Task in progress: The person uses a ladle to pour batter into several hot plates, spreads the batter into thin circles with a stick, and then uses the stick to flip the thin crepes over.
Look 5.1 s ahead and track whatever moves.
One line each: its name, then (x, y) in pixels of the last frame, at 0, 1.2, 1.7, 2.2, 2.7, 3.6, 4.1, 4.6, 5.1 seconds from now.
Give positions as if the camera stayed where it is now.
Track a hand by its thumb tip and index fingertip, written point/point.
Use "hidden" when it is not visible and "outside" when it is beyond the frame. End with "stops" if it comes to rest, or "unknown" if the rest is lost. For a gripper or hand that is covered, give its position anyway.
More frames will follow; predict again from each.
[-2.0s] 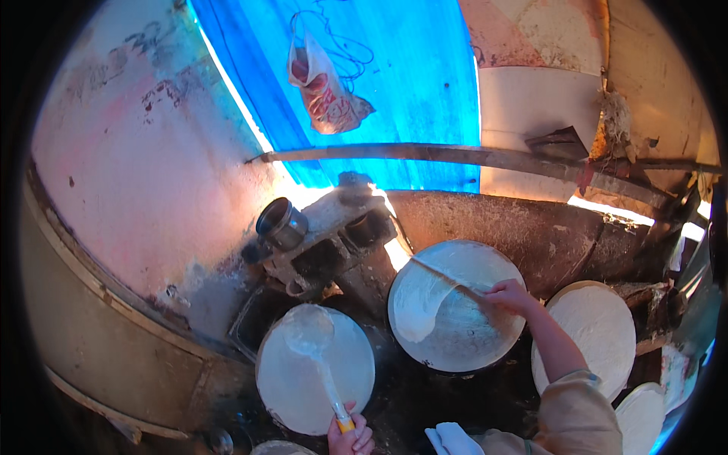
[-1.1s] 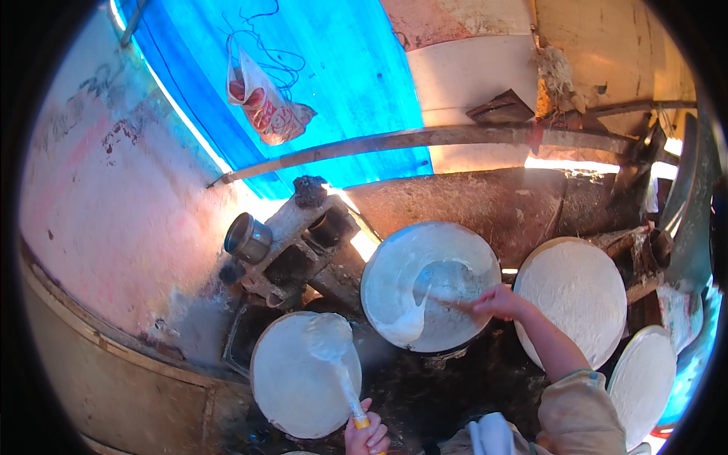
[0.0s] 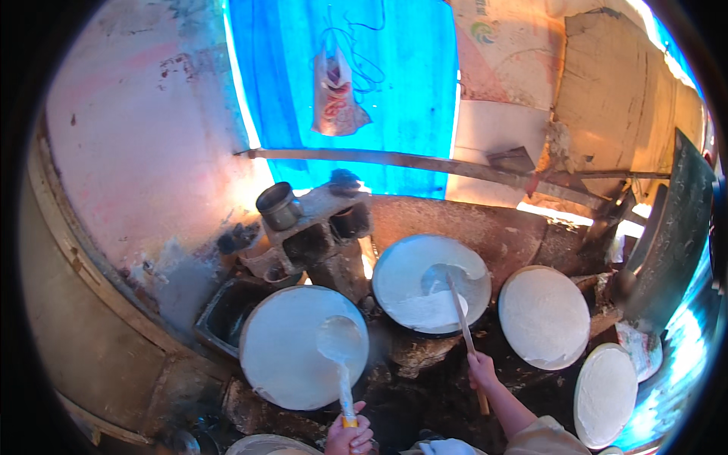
metal ladle with yellow handle: (344, 373) (387, 357) (378, 354) (393, 336) (426, 311) (378, 308) (340, 342) (492, 350) (600, 386)
long wooden spreading stick: (468, 336) (465, 324) (456, 309) (451, 301) (436, 340) (429, 312) (404, 363) (546, 399) (604, 454)
left hand: (357, 425)/(360, 403) (393, 401)/(399, 386) (393, 407)/(395, 386) (401, 385)/(404, 363) (449, 338)/(442, 335) (376, 329)/(383, 321) (339, 377)/(329, 389) (468, 388)/(485, 386) (574, 412)/(585, 411)
right hand: (466, 356)/(462, 365) (463, 320)/(459, 319) (468, 325)/(464, 322) (473, 317)/(468, 311) (447, 351)/(441, 346) (459, 330)/(453, 312) (420, 395)/(423, 384) (534, 435)/(539, 430) outside

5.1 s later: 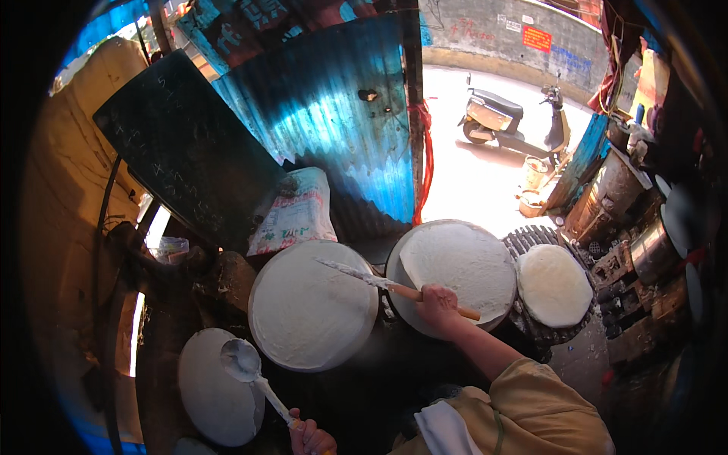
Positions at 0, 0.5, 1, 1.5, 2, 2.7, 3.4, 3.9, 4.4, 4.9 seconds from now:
metal ladle with yellow handle: (266, 389) (342, 348) (452, 321) (458, 406) outside outside outside hidden outside outside
long wooden spreading stick: (392, 287) (607, 230) (577, 280) (502, 434) outside outside outside outside outside outside
thin round crepe: (457, 271) (548, 260) (555, 282) stops
left hand: (295, 426)/(295, 411) (363, 393)/(371, 379) (467, 365)/(475, 347) (507, 429)/(499, 422) outside outside outside outside outside outside
right hand: (426, 297)/(428, 297) (597, 258)/(595, 263) (571, 308)/(573, 307) (546, 410)/(536, 414) (575, 423)/(570, 422) (667, 327)/(653, 333) unknown

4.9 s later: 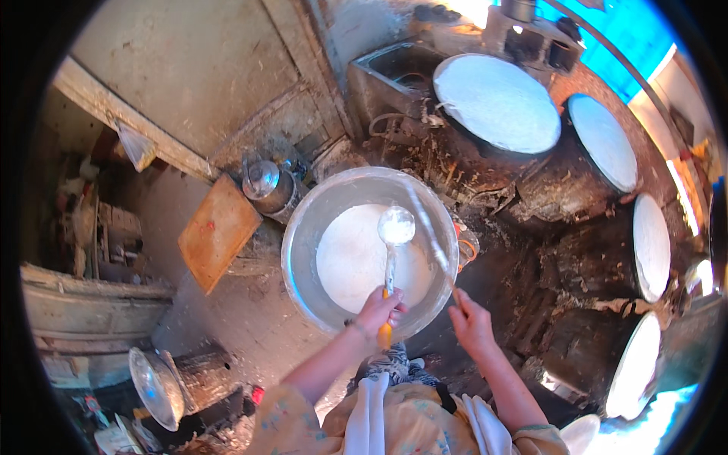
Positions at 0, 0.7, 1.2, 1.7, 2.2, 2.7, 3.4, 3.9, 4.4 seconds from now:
metal ladle with yellow handle: (390, 267) (401, 302) (368, 272) (304, 227) (602, 379) outside (571, 447) (579, 399) (576, 448)
long wooden spreading stick: (438, 253) (433, 304) (411, 265) (423, 218) (572, 397) outside outside outside outside
left hand: (400, 295)/(399, 293) (413, 315)/(404, 318) (378, 323)/(381, 315) (308, 291)/(321, 274) (550, 417)/(567, 400) outside (565, 442)/(571, 445) (548, 398)/(561, 391) (555, 446)/(563, 444)
right hand: (449, 312)/(455, 290) (458, 319)/(460, 315) (451, 326)/(448, 316) (444, 304)/(454, 276) (530, 432)/(547, 430) outside outside outside outside

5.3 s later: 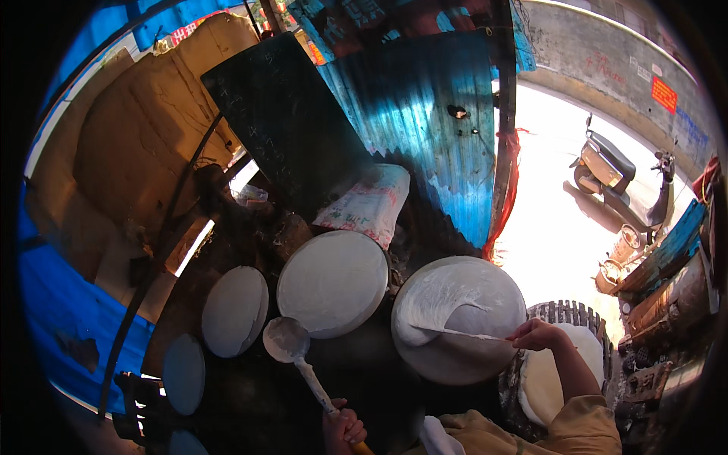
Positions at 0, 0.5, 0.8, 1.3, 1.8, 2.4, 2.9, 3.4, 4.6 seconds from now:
metal ladle with yellow handle: (309, 375) (348, 364) (348, 375) (355, 391) (308, 443) (333, 421) (390, 412) (393, 392) (398, 352)
long wooden spreading stick: (469, 334) (482, 292) (485, 339) (447, 331) (479, 369) (517, 326) (468, 349) (497, 329) (482, 355)
left hand: (345, 409)/(346, 400) (382, 407)/(376, 393) (387, 415)/(380, 401) (386, 427)/(380, 413) outside outside/(359, 444) (394, 452)/(400, 439) (388, 426)/(406, 424) (408, 403)/(418, 384)
right hand: (510, 341)/(505, 338) (511, 317)/(507, 314) (528, 334)/(523, 332) (470, 380)/(461, 369) (474, 394)/(470, 400) (519, 357)/(520, 352) (470, 367)/(474, 356) (494, 355)/(493, 345) (480, 382)/(482, 370)

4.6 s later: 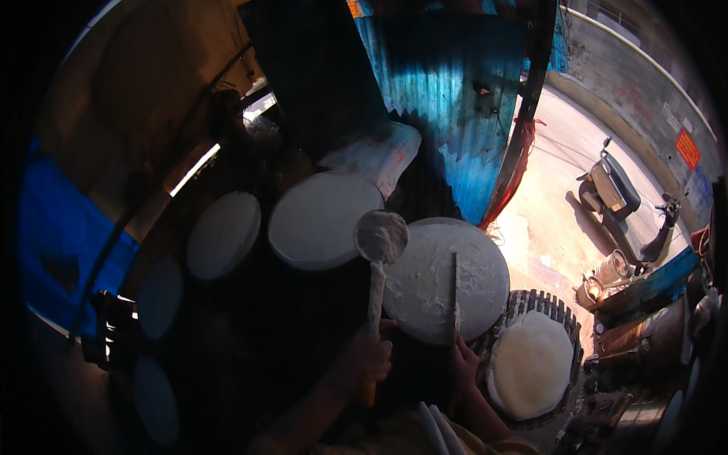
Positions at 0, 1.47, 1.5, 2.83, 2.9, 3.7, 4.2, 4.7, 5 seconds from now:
metal ladle with yellow handle: (377, 290) (192, 348) (191, 345) (307, 259) (316, 257) (329, 213) (333, 196) (295, 198) (261, 232)
long wooden spreading stick: (456, 318) (258, 226) (258, 227) (525, 426) (516, 426) (436, 338) (361, 250) (325, 216) (326, 217)
thin round crepe: (325, 220) (325, 220) (325, 220) (535, 363) (531, 358) stops
left hand: (379, 345)/(391, 329) (205, 368)/(205, 355) (203, 365)/(204, 352) (279, 292)/(291, 282) (286, 285)/(293, 280) (321, 245)/(325, 245) (325, 217)/(328, 210) (291, 241)/(293, 231) (253, 264)/(258, 263)
right hand: (450, 346)/(453, 335) (273, 249)/(284, 242) (273, 249)/(284, 241) (512, 418)/(512, 420) (505, 417)/(504, 420) (395, 297)/(399, 286) (351, 256)/(352, 255) (335, 239)/(338, 235) (345, 240)/(345, 240)

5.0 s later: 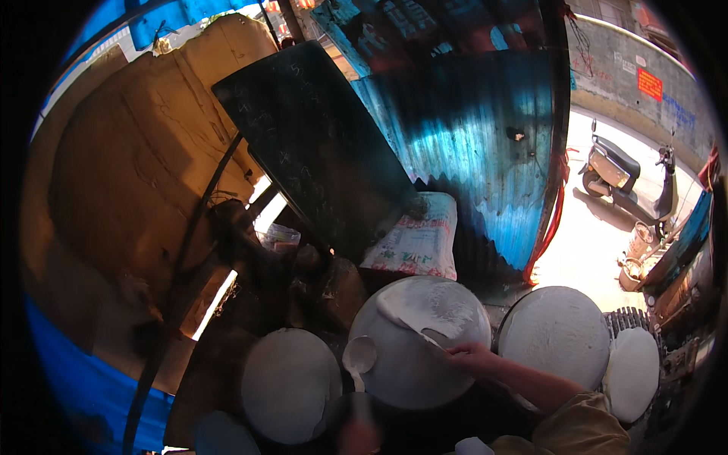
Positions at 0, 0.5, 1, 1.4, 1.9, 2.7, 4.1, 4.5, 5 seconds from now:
metal ladle with yellow handle: (359, 384) (293, 392) (322, 418) (328, 420) (333, 431) outside outside outside (405, 388)
long wooden spreading stick: (423, 337) (444, 304) (412, 346) (415, 355) (444, 373) (392, 415) (475, 378) (462, 385) (454, 390)
left hand: (368, 424)/(371, 420) outside/(345, 439) outside/(348, 441) outside/(353, 437) outside/(359, 445) outside outside outside (429, 421)/(420, 402)
right hand: (458, 356)/(454, 353) (465, 331)/(462, 327) (460, 350)/(456, 347) (465, 352)/(461, 350) (492, 358)/(484, 358) (393, 425)/(390, 423) (470, 388)/(471, 374) (467, 399)/(463, 387) (486, 407)/(475, 399)

